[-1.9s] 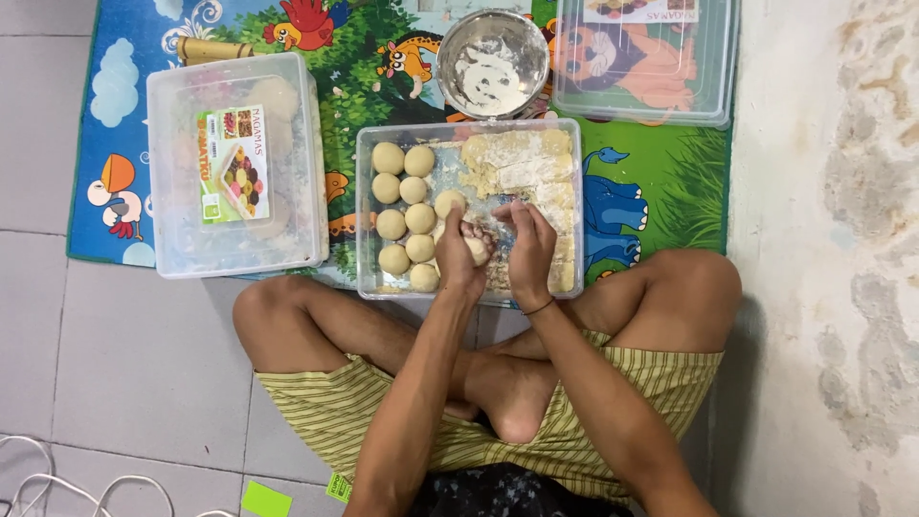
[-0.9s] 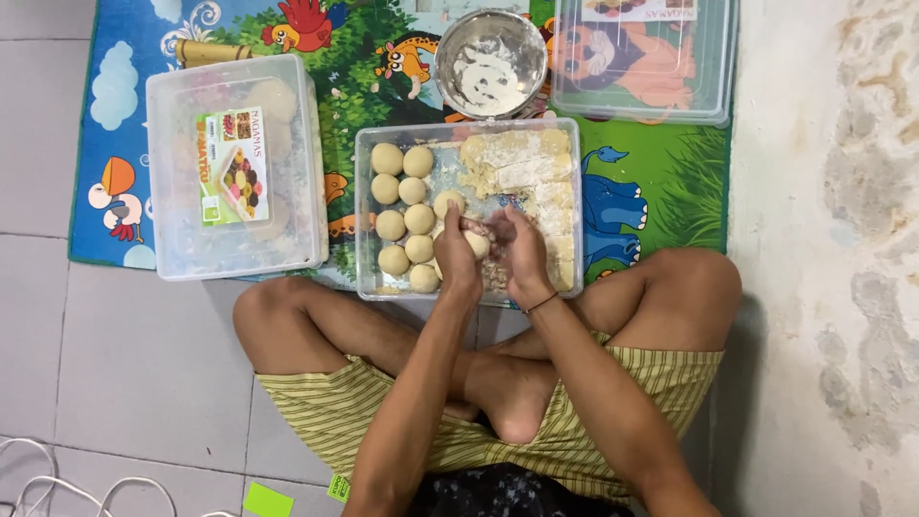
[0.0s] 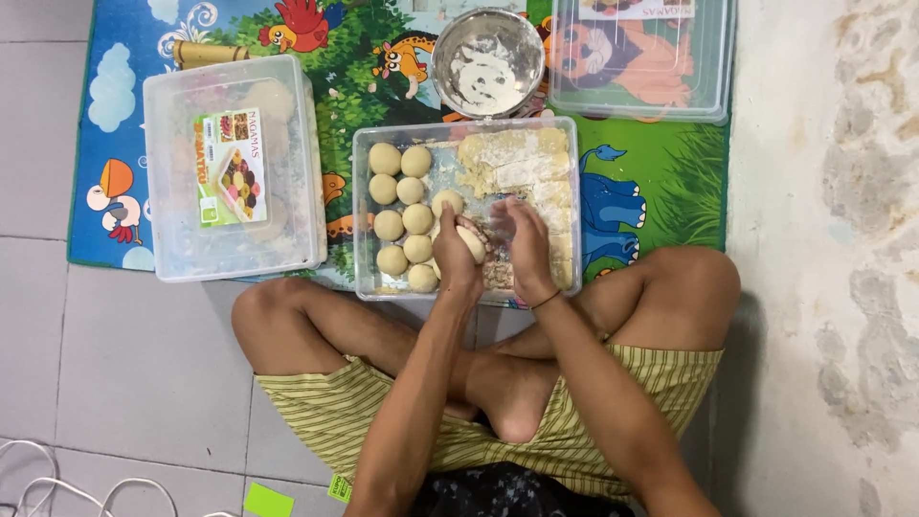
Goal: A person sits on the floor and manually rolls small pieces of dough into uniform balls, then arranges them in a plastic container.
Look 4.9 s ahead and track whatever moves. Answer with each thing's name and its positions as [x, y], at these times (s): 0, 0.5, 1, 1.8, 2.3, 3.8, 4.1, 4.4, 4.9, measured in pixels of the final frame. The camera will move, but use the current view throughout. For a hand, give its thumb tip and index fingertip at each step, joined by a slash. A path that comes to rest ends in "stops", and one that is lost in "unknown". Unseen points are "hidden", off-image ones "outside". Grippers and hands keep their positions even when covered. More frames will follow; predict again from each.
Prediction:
small piece of pale dough: [471, 243] [502, 247] [475, 251] [472, 244] [487, 248] [501, 243] [475, 248] [504, 242] [475, 239]
left hand: [441, 203]/[468, 228] [454, 222]/[476, 221] [446, 209]/[469, 236] [439, 204]/[465, 226] [459, 217]/[487, 224] [466, 221]/[483, 232] [452, 216]/[470, 231] [455, 217]/[479, 225] [450, 211]/[470, 224]
right hand: [514, 199]/[495, 206] [514, 201]/[512, 232] [500, 209]/[482, 221] [506, 208]/[486, 218] [493, 211]/[480, 230] [509, 212]/[493, 230] [521, 207]/[502, 219] stops

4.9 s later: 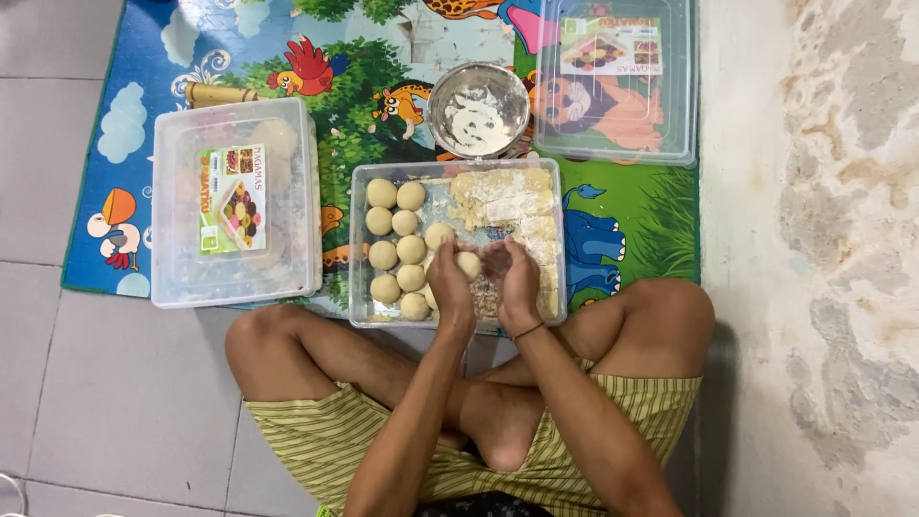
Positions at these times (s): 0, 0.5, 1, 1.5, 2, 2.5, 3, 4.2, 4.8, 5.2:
small piece of pale dough: [468, 264] [485, 275] [472, 269] [471, 278] [483, 268] [496, 265] hidden [518, 266] [534, 261] [498, 254]
left hand: [445, 238]/[463, 250] [457, 256]/[476, 266] [461, 244]/[472, 255] [454, 250]/[472, 258] [429, 228]/[459, 231] [465, 221]/[466, 166] [592, 278]/[572, 206] [624, 313]/[608, 236] [519, 261]/[530, 238] [551, 290]/[546, 257]
right hand: [510, 238]/[494, 248] [486, 242]/[477, 263] [486, 243]/[471, 249] [481, 249]/[470, 266] [507, 233]/[487, 245] [512, 230]/[491, 236] [535, 234]/[502, 226] [586, 242]/[534, 207] [594, 221]/[532, 195] [528, 232]/[490, 218]

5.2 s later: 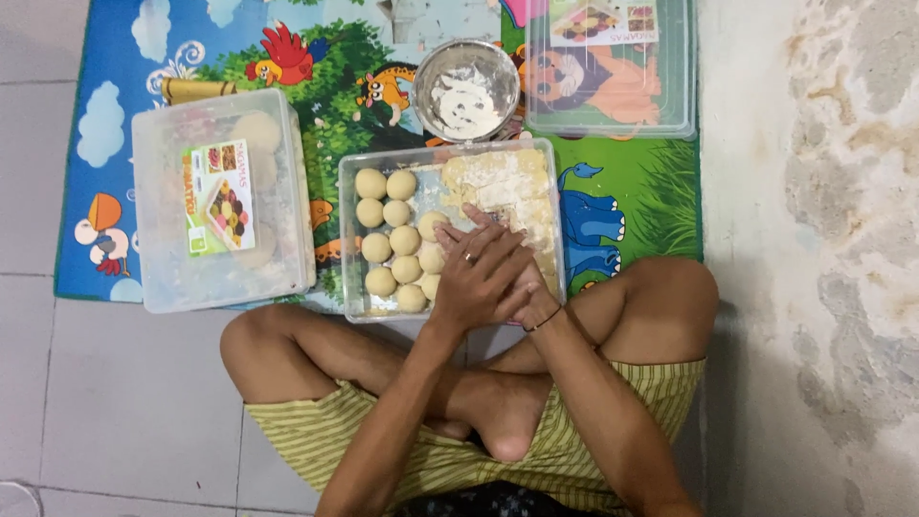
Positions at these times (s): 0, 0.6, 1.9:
small piece of pale dough: [483, 246] [430, 240] [488, 254]
left hand: [539, 282]/[532, 248] [405, 217]/[425, 234] [410, 234]/[447, 236]
right hand: [514, 221]/[473, 208] [492, 217]/[455, 224] [488, 231]/[480, 234]

